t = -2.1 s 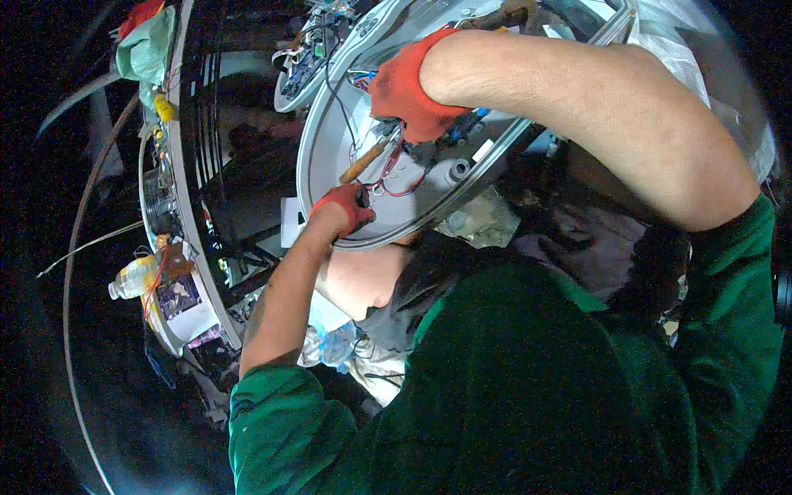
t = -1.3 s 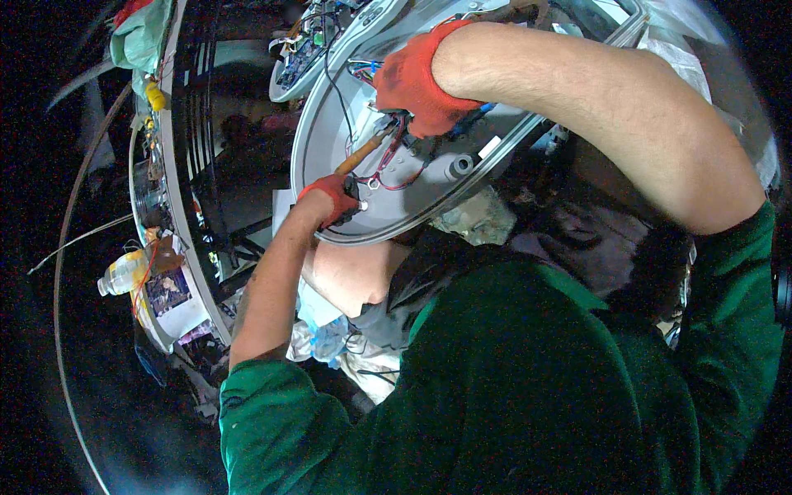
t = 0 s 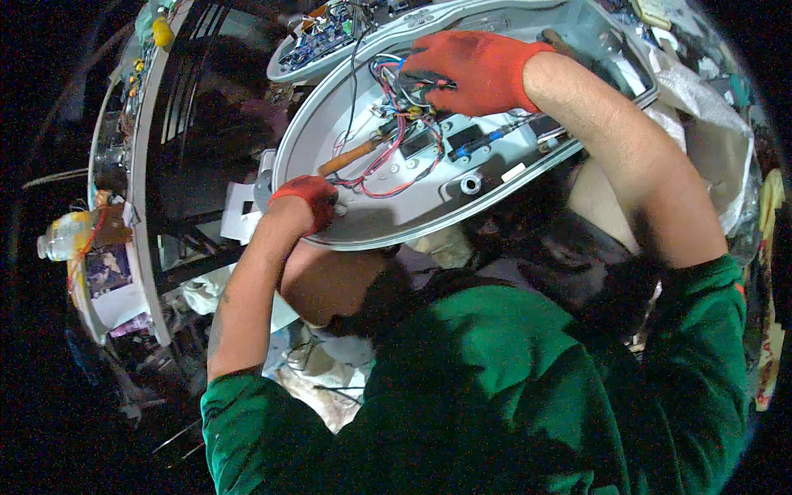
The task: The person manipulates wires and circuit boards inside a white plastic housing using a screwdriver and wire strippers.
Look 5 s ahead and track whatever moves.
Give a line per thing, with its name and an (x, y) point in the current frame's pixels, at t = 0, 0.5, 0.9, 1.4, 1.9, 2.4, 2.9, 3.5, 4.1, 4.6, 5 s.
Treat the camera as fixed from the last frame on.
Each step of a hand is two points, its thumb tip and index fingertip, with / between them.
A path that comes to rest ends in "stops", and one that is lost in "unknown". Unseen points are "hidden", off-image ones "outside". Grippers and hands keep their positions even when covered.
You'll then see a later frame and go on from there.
yellow-handled snips: hidden (435, 112) (435, 112) (435, 112) (435, 112) (435, 112) (435, 112) (475, 97) outside outside (410, 148)
left hand: (329, 213)/(324, 202) (322, 189)/(323, 181) (322, 184)/(335, 170) (323, 184)/(329, 161) (323, 181)/(327, 160) (324, 175)/(325, 157) (325, 172)/(326, 145) (326, 169)/(331, 150) (328, 172)/(331, 156) (325, 169)/(330, 146) (325, 165)/(329, 150)
right hand: (433, 96)/(408, 67) outside (468, 147)/(455, 120) (499, 137)/(470, 118) (484, 133)/(455, 91) (518, 32)/(502, 25) (527, 107)/(509, 65) (527, 102)/(514, 73) outside outside (457, 124)/(425, 86)

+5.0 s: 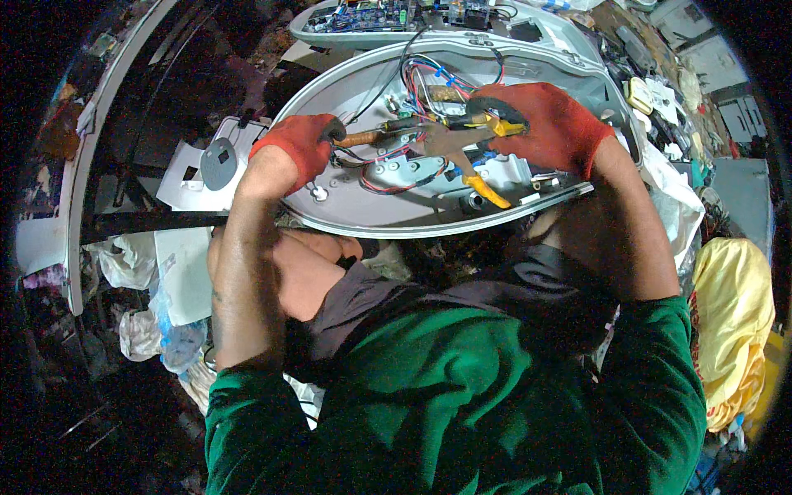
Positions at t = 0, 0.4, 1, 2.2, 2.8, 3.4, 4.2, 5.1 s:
yellow-handled snips: (463, 146) (432, 153) (419, 154) (353, 184) (340, 188) (444, 147) (450, 125) (450, 125)
left hand: (326, 140)/(332, 126) (328, 138)/(338, 128) (332, 130)/(336, 120) (342, 137)/(346, 128) (340, 144)/(343, 137) (202, 151)/(197, 137) (297, 179)/(317, 158) (314, 193)/(332, 168)
right hand: (496, 142)/(475, 98) (471, 157)/(451, 129) (464, 172)/(427, 133) (402, 200)/(369, 169) (385, 204)/(355, 172) (467, 162)/(441, 125) (336, 197)/(323, 185) (339, 200)/(318, 190)

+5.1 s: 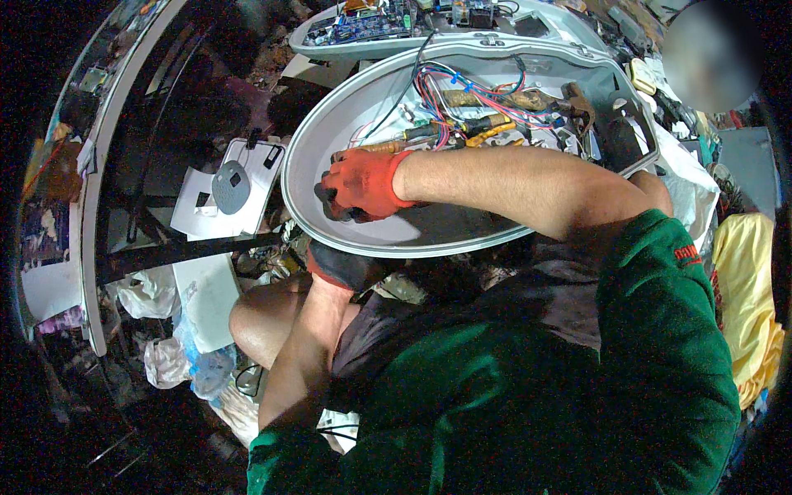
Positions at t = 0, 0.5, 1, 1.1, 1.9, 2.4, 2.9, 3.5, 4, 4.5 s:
yellow-handled snips: (478, 131) (478, 131) (478, 131) (478, 131) (478, 131) (478, 131) (478, 131) (478, 131) (464, 185) (427, 171)
white push button with short wires: hidden hidden hidden hidden hidden hidden (357, 251) (366, 243) (375, 245) (372, 250)
left hand: (336, 212)/(352, 185) (325, 208)/(347, 183) (330, 209)/(350, 188) (339, 209)/(352, 184) (343, 213)/(362, 196) (334, 223)/(336, 221) (339, 229)/(336, 223) (347, 225)/(341, 220) (356, 224)/(354, 219) (354, 225)/(364, 227)
right hand: (362, 217)/(340, 208) (352, 212)/(344, 195) (358, 198)/(339, 182) (355, 208)/(330, 188) (362, 207)/(339, 203) (401, 182)/(373, 172) (541, 130)/(521, 93) (507, 168)/(467, 145) (510, 175)/(474, 142) (502, 164)/(481, 141)

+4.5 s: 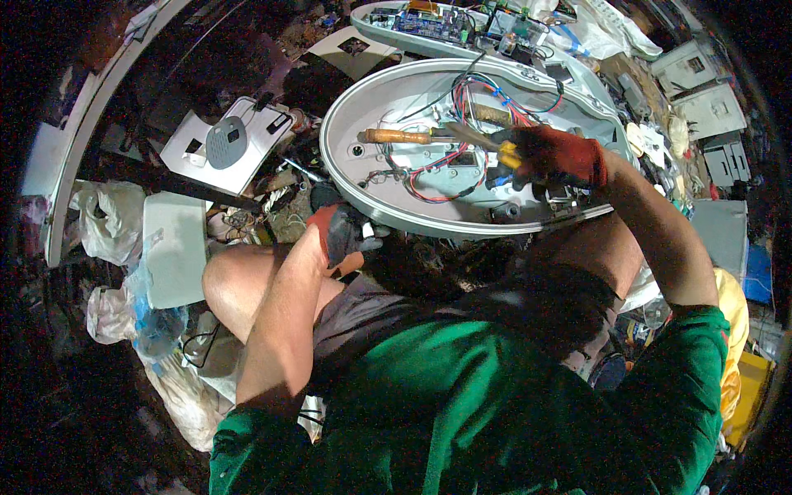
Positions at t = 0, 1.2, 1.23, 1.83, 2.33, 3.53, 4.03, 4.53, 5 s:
yellow-handled snips: (493, 146) (424, 171) (424, 171) (428, 171) (438, 170) (449, 169) (438, 167) (443, 174) (459, 176)
white push button with short wires: (368, 230) (364, 234) (363, 233) (357, 236) (357, 238) (352, 239) (350, 241) (341, 243) (343, 244)
left hand: (354, 202)/(363, 208) (356, 206)/(367, 205) (355, 205)/(367, 205) (348, 206)/(360, 207) (347, 207)/(357, 206) (338, 212)/(331, 208) (350, 240)/(346, 220) (334, 219)/(335, 215) (337, 220)/(335, 218)
right hand: (516, 174)/(499, 152) (443, 203)/(433, 199) (446, 202)/(436, 197) (412, 205)/(418, 205) (405, 205)/(418, 200) (430, 205)/(420, 185) (431, 207)/(424, 186) (420, 215)/(402, 193) (440, 217)/(422, 193)

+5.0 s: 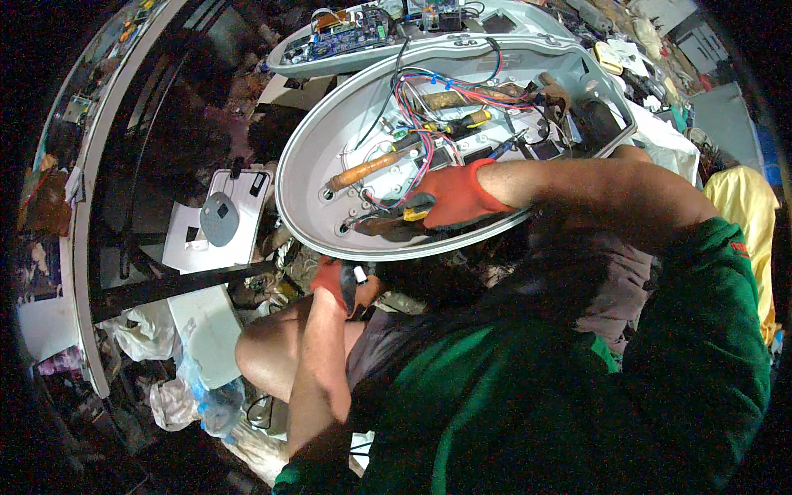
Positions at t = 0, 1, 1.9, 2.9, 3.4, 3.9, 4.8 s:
yellow-handled snips: (401, 217) (393, 213) (390, 214) (423, 198) hidden hidden hidden
white push button with short wires: (360, 275) (360, 275) (359, 274) (338, 262) (310, 246) (447, 129) (453, 139)
left hand: (346, 255)/(344, 252) (346, 254)/(345, 251) (346, 254)/(345, 252) (311, 279)/(316, 274) (273, 197)/(295, 171) (421, 79)/(436, 65) (421, 140)/(418, 116)
right hand: (433, 228)/(410, 207) (420, 225)/(398, 209) (421, 219)/(391, 205) (448, 208)/(413, 187) (446, 190)/(417, 151) (462, 159)/(438, 139) (480, 172)/(470, 106)

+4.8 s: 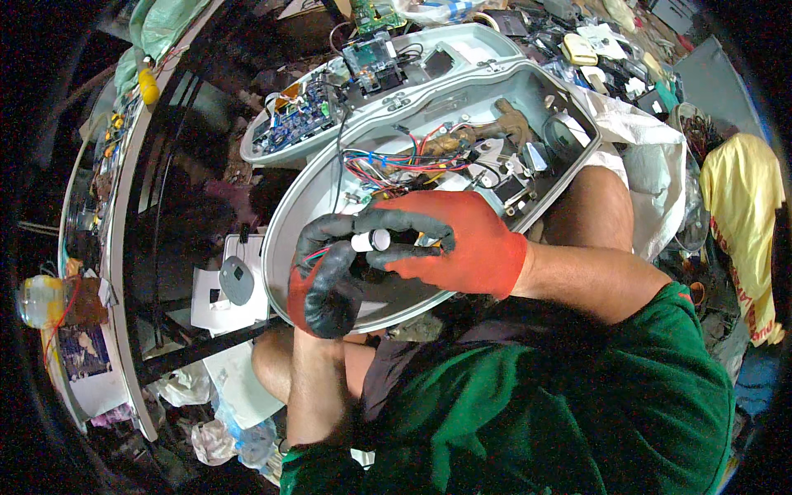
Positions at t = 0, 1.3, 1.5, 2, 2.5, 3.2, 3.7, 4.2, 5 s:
white push button with short wires: (369, 241) (369, 235) (369, 234) (395, 158) (389, 172) (381, 193) (384, 190) (395, 172) (397, 204)
small metal ring nut: hidden hidden hidden hidden hidden (320, 257) hidden hidden (326, 241)
left hand: (342, 249)/(342, 220) (354, 255)/(344, 231) (335, 250)/(336, 226) (316, 282)/(319, 259) (358, 270)/(352, 247) (304, 250)/(307, 240) (324, 266)/(318, 237) (312, 265)/(300, 242) (335, 258)/(308, 206)
right hand: (396, 267)/(374, 210) (406, 251)/(385, 214) (405, 227)/(390, 217) (428, 165)/(417, 149) (414, 170)/(404, 160) (407, 184)/(389, 173) (412, 180)/(397, 172) (421, 165)/(403, 155) (414, 204)/(409, 181)

